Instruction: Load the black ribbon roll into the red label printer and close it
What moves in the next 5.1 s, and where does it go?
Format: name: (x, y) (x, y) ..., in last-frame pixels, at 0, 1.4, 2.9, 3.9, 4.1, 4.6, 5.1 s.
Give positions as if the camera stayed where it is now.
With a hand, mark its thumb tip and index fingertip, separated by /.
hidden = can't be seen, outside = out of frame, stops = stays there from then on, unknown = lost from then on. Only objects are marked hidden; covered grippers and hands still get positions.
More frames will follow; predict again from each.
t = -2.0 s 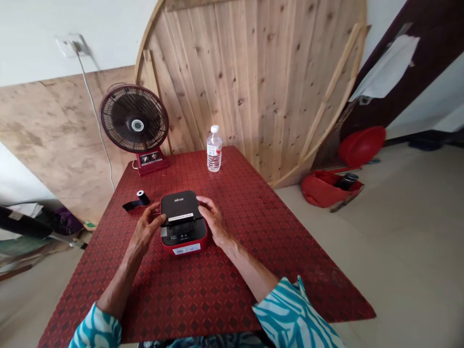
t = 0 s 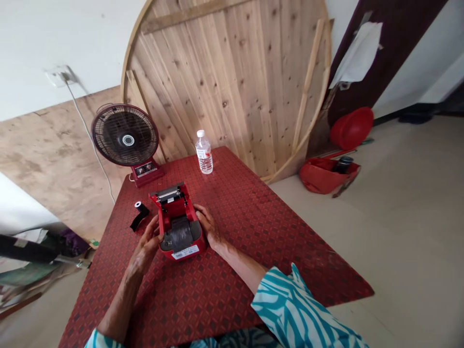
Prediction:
black ribbon roll with white core: (141, 210) (141, 210) (134, 208) (177, 219) stops
black ribbon roll with white core: (178, 222) (143, 198) (149, 208) stops
left hand: (161, 234)/(160, 215) (145, 202)/(145, 191) (135, 209)/(136, 206) (181, 220)/(181, 218) (167, 208)/(167, 207) (182, 243)/(184, 231) (182, 249)/(184, 235)
right hand: (197, 212)/(192, 206) (197, 212)/(192, 207) (198, 212)/(192, 207) (197, 212)/(191, 206) (197, 212)/(191, 206) (197, 212)/(191, 206) (191, 183)/(184, 181)

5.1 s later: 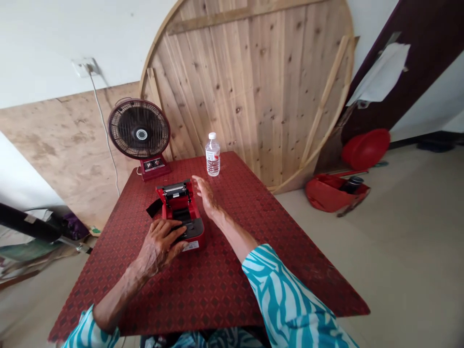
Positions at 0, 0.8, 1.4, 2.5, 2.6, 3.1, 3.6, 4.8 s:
black ribbon roll with white core: (181, 216) hidden hidden hidden (181, 217) (181, 217) (181, 213) (144, 198)
left hand: (184, 242)/(187, 229) (161, 227)/(167, 220) (163, 227)/(163, 216) (165, 227)/(166, 215) (165, 228)/(166, 214) (165, 221)/(166, 212) (182, 212)/(187, 211) (147, 197)/(141, 194)
right hand: (199, 181)/(192, 178) (197, 209)/(197, 202) (202, 210)/(197, 205) stops

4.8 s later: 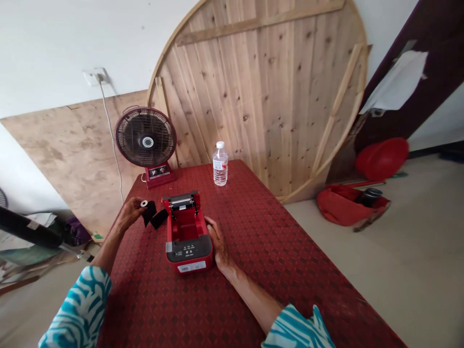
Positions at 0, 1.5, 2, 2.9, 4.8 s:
black ribbon roll with white core: (160, 217) (183, 224) (188, 228) (191, 230) hidden
left hand: (151, 208)/(144, 204) (176, 228)/(178, 217) (188, 228)/(190, 226) (191, 252)/(193, 248) (169, 245)/(169, 225)

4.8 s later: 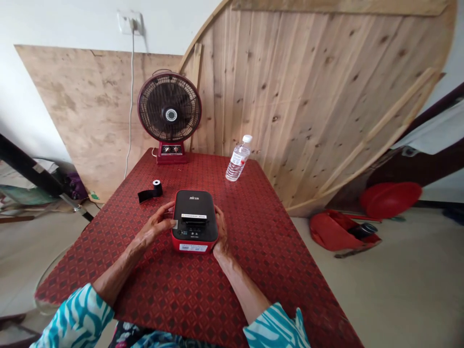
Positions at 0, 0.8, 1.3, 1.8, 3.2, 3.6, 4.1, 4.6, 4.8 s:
black ribbon roll with white core: (157, 188) (157, 188) (157, 188) (157, 188) (157, 188) (155, 183) (195, 207) (192, 209) (198, 214)
black ribbon roll with white core: hidden (193, 216) (194, 212) (194, 211) (176, 184) stops
left hand: (174, 221)/(176, 202) (174, 220)/(174, 199) (195, 210)/(200, 211) (195, 217)/(202, 214) (157, 182)/(157, 178) (156, 183)/(156, 178) (193, 211)/(197, 203) (195, 210)/(197, 210) (192, 217)/(193, 211)

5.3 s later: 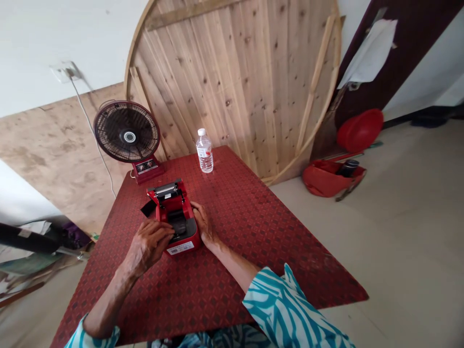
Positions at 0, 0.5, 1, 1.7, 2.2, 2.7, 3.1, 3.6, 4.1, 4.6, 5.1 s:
black ribbon roll with white core: (175, 217) (172, 217) hidden hidden hidden (175, 219) (175, 219) (173, 213) (160, 200) (137, 214) (136, 214)
left hand: (170, 234)/(175, 233) (170, 246)/(174, 235) (154, 225)/(156, 217) (154, 224)/(158, 214) (158, 231)/(160, 214) (159, 231)/(160, 213) (157, 229)/(157, 211) (178, 214)/(180, 213) (156, 207)/(156, 191) (141, 213)/(138, 210) (152, 198)/(151, 196)
right hand: (195, 209)/(189, 204) (188, 181)/(181, 183) (190, 208)/(189, 202) (195, 209)/(190, 203) stops

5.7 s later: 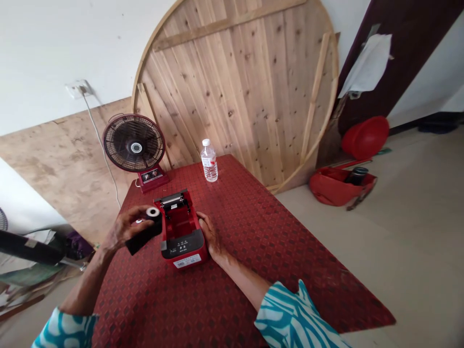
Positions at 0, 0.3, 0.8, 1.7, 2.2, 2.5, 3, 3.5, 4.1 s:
black ribbon roll with white core: (154, 217) (186, 222) (186, 227) (182, 232) hidden hidden hidden hidden hidden
left hand: (153, 221)/(153, 211) (179, 226)/(184, 219) (182, 226)/(186, 223) (185, 256)/(187, 247) (184, 260)/(188, 247) (159, 233)/(158, 225) (165, 229)/(163, 217) (162, 232)/(163, 219) (165, 243)/(163, 221)
right hand: (201, 219)/(195, 214) (200, 220)/(194, 214) (200, 220)/(194, 213) (200, 214)/(195, 208) (194, 212)/(191, 214) (195, 217)/(192, 210) (196, 218)/(193, 209) (199, 218)/(194, 211) (200, 219)/(195, 213)

